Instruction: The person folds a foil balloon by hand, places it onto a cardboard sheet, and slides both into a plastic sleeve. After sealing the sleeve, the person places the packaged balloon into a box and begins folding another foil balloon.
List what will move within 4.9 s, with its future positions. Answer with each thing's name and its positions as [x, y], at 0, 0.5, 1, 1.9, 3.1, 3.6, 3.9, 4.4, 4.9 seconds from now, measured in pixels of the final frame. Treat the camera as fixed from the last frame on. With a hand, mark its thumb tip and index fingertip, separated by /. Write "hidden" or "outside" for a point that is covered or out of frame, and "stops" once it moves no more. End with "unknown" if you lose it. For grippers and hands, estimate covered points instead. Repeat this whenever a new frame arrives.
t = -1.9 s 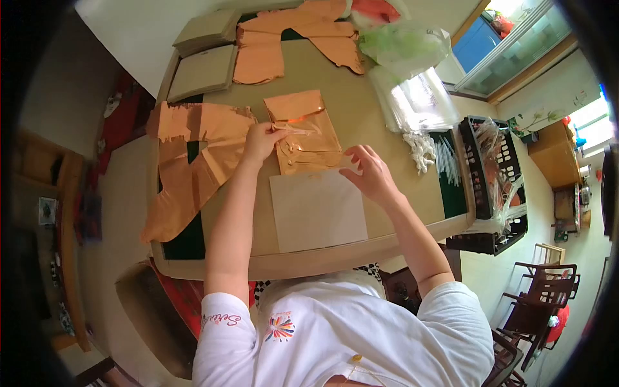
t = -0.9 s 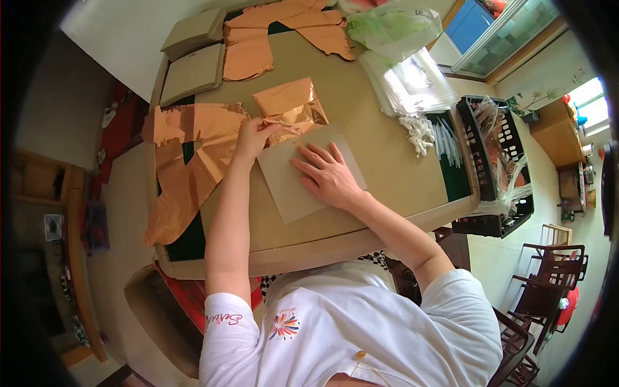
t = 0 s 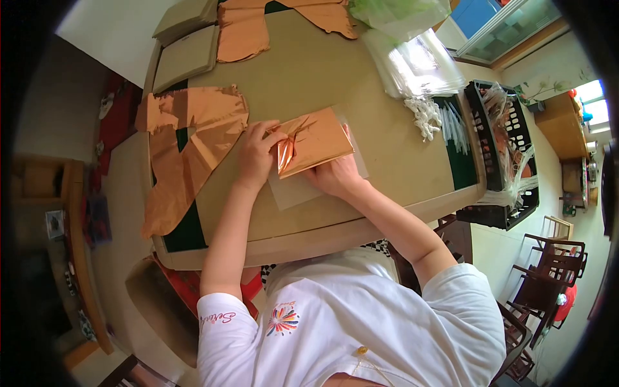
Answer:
folded copper foil balloon: [313, 141] [312, 146] [308, 152] [313, 145] [307, 147] [311, 146] [301, 148] [308, 147] [307, 148]
translucent plastic folding sheet: [315, 163] [314, 162] [309, 164] [313, 153] [308, 162] [308, 162] [308, 162] [308, 162] [352, 155]
left hand: [278, 144]/[282, 135] [274, 145]/[281, 131] [267, 134]/[264, 116] [318, 152]/[307, 124] [293, 153]/[272, 125] [292, 153]/[272, 126] [293, 151]/[272, 125] [298, 153]/[271, 125] [299, 153]/[270, 126]
right hand: [299, 164]/[298, 138] [325, 113]/[314, 100] [320, 142]/[316, 118] [348, 115]/[348, 109] [326, 128]/[325, 106] [293, 161]/[293, 132] [297, 146]/[309, 115] [347, 135]/[349, 114] [386, 108]/[382, 106]

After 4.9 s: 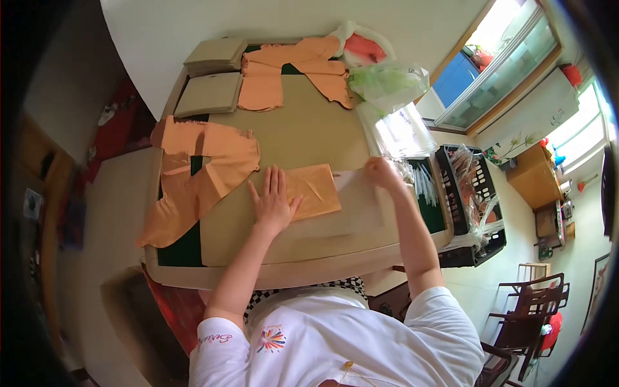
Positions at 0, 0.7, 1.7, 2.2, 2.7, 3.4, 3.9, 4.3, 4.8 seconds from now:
translucent plastic folding sheet: [340, 202] [311, 194] [307, 197] stops
left hand: [299, 196]/[278, 170] [303, 207]/[283, 178] [315, 199]/[299, 173] [305, 202]/[283, 174] [313, 202]/[308, 177] [289, 169]/[279, 171] [288, 189]/[278, 179] [285, 190]/[275, 175] [282, 188]/[275, 176]
right hand: [370, 167]/[367, 166] [339, 161]/[336, 158] [316, 190]/[314, 171] [318, 189]/[319, 167] unknown

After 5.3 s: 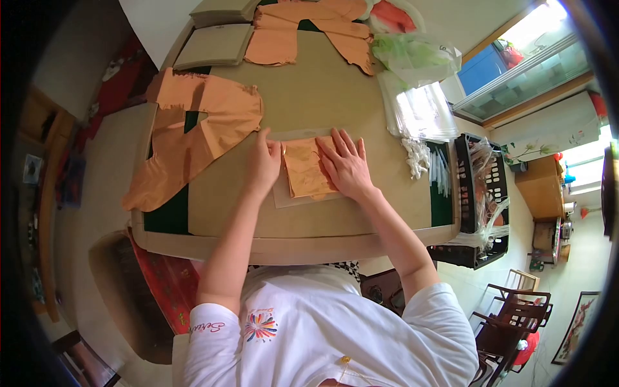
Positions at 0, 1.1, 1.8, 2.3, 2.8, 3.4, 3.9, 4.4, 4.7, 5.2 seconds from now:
folded copper foil balloon: [312, 167] [313, 168] [312, 167] [312, 168] [307, 169] [310, 167] [317, 166] [326, 167] [325, 166] [330, 169]
left hand: [279, 143]/[269, 132] [283, 151]/[273, 137] [284, 151]/[280, 138] [306, 172]/[296, 144] [292, 175]/[281, 144] [305, 167]/[296, 141] [307, 171]/[295, 142] [323, 165]/[317, 135] [325, 168]/[319, 138] [328, 170]/[324, 155]
right hand: [325, 160]/[321, 138] [321, 162]/[320, 139] [306, 164]/[301, 142] [309, 161]/[302, 143] [309, 162]/[302, 141] [310, 162]/[304, 138] [335, 153]/[336, 130] [336, 154]/[339, 130] [343, 151]/[344, 130] [356, 209]/[348, 199]

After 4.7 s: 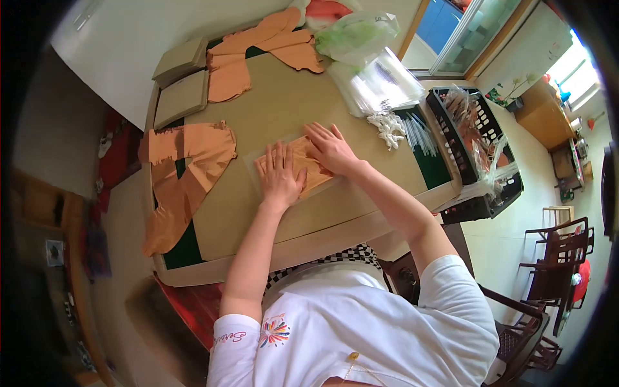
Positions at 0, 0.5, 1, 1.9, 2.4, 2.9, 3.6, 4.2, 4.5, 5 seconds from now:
folded copper foil balloon: [301, 167] [304, 168] [299, 167] [303, 166] [301, 164] [299, 165] [296, 155] stops
left hand: [302, 169]/[288, 145] [302, 169]/[295, 158] [297, 179]/[297, 158] [295, 179]/[296, 158] [295, 180]/[295, 158] [294, 179]/[295, 158] [288, 173]/[292, 151] [288, 172]/[293, 156] [296, 180]/[298, 158] [294, 181]/[298, 157]
right hand: [311, 148]/[306, 130] [339, 195]/[326, 188] [336, 182]/[317, 180] [335, 195]/[317, 196] [335, 204]/[315, 201] [332, 196]/[308, 194] [311, 175]/[298, 164] [303, 186]/[295, 169] [325, 183]/[320, 169] [380, 147]/[383, 145]

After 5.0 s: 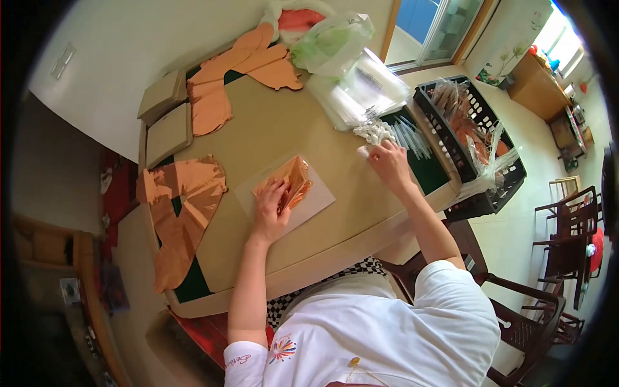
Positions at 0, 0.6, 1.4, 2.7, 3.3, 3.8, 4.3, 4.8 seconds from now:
folded copper foil balloon: [288, 185] [286, 184] [284, 184] [296, 189] [293, 190] [292, 191] [292, 190] [310, 186]
clear plastic sleeve with printed text: hidden hidden hidden hidden [370, 93] [246, 145] stops
left hand: [286, 207]/[286, 183] [285, 207]/[283, 182] [285, 207]/[284, 180] [303, 210]/[297, 187] [302, 210]/[295, 188] [301, 211]/[296, 187] [300, 211]/[294, 188] [274, 181]/[270, 169]
right hand: [370, 159]/[373, 157] [309, 210]/[299, 201] [296, 212]/[287, 200] [367, 115]/[368, 108] [367, 93]/[366, 91] [289, 144]/[281, 141] [297, 155]/[304, 155] [320, 156]/[324, 157]

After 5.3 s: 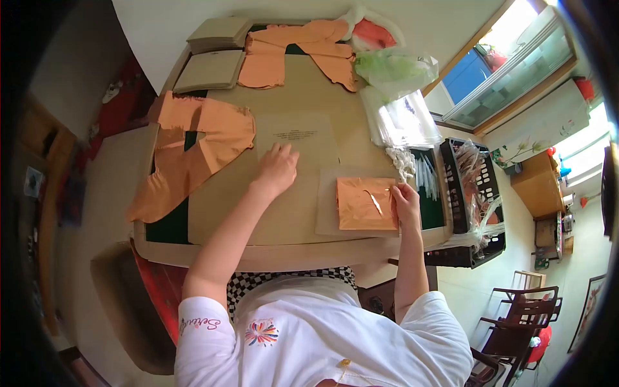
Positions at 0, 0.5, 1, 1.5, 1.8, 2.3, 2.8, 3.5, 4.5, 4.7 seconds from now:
folded copper foil balloon: [368, 203] [364, 206] [325, 205] [324, 196] [318, 195] [309, 193] [308, 193] [310, 189] [307, 184] [307, 183]
translucent plastic folding sheet: [356, 202] [353, 205] [318, 207] [316, 199] [312, 197] [305, 196] stops
clear plastic sleeve with printed text: [297, 143] [297, 145] [309, 149] [306, 146] [301, 146] [296, 145] stops
left hand: [292, 166]/[293, 156] [289, 164]/[291, 161] [302, 168]/[301, 166] [292, 175]/[289, 173] [289, 174]/[287, 173] [275, 206]/[282, 195] [276, 201]/[281, 190] [283, 195]/[285, 190] [273, 193]/[269, 193] [277, 192]/[275, 191]
right hand: [393, 185]/[390, 190] [391, 187]/[389, 189] [348, 185]/[361, 163] [348, 176]/[357, 157] [345, 179]/[353, 159] [307, 197]/[296, 182] [303, 200]/[291, 182] [314, 216]/[294, 187] [321, 203]/[299, 181] [322, 202]/[300, 180]

